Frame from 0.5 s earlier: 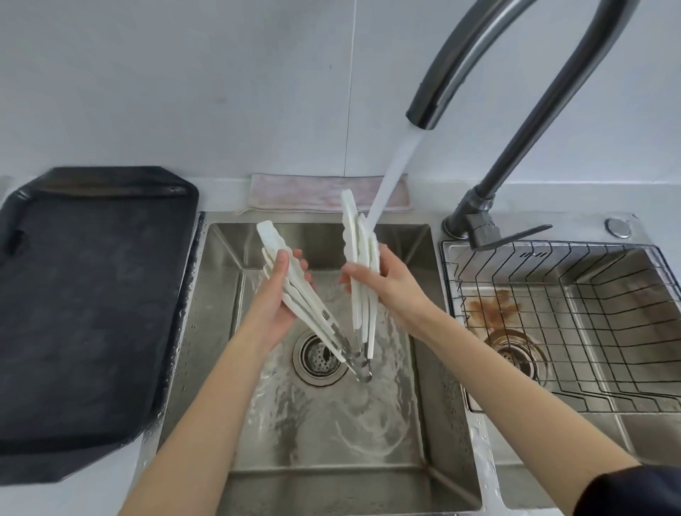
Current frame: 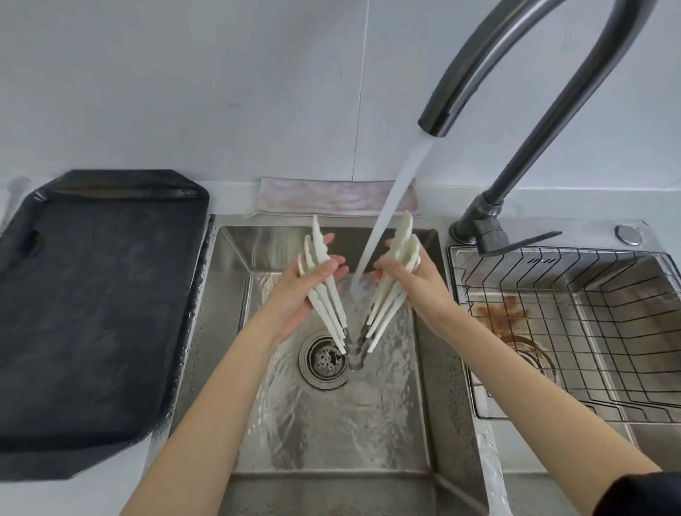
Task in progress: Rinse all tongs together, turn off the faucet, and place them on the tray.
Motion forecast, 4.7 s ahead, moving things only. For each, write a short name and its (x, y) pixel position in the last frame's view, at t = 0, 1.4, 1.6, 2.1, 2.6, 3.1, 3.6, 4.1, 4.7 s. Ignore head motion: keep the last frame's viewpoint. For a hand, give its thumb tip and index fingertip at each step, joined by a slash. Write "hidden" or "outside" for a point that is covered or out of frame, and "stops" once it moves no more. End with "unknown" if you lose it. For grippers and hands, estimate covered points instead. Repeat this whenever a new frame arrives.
bunch of white tongs: (332, 305) (360, 319) (360, 321) (353, 324) (332, 357) (335, 337) (302, 350) (186, 313) (110, 264)
dark metal faucet lever: (527, 243) (527, 243) (532, 241) (538, 230) (531, 239) (531, 239) (531, 239) (531, 239) hidden
left hand: (335, 261)/(335, 235) (353, 248)/(358, 243) (354, 251)/(356, 244) (343, 251)/(343, 240) (327, 271)/(324, 261) (356, 343)/(352, 330) (325, 363)/(319, 355) (192, 298)/(191, 288) (123, 255)/(117, 248)
right hand: (374, 258)/(381, 243) (527, 247)/(528, 244) (545, 233)/(524, 237) (503, 234)/(505, 233) (386, 328)/(387, 335) (395, 311)/(393, 315) (348, 335)/(357, 325) (220, 282)/(230, 298) (150, 251)/(188, 242)

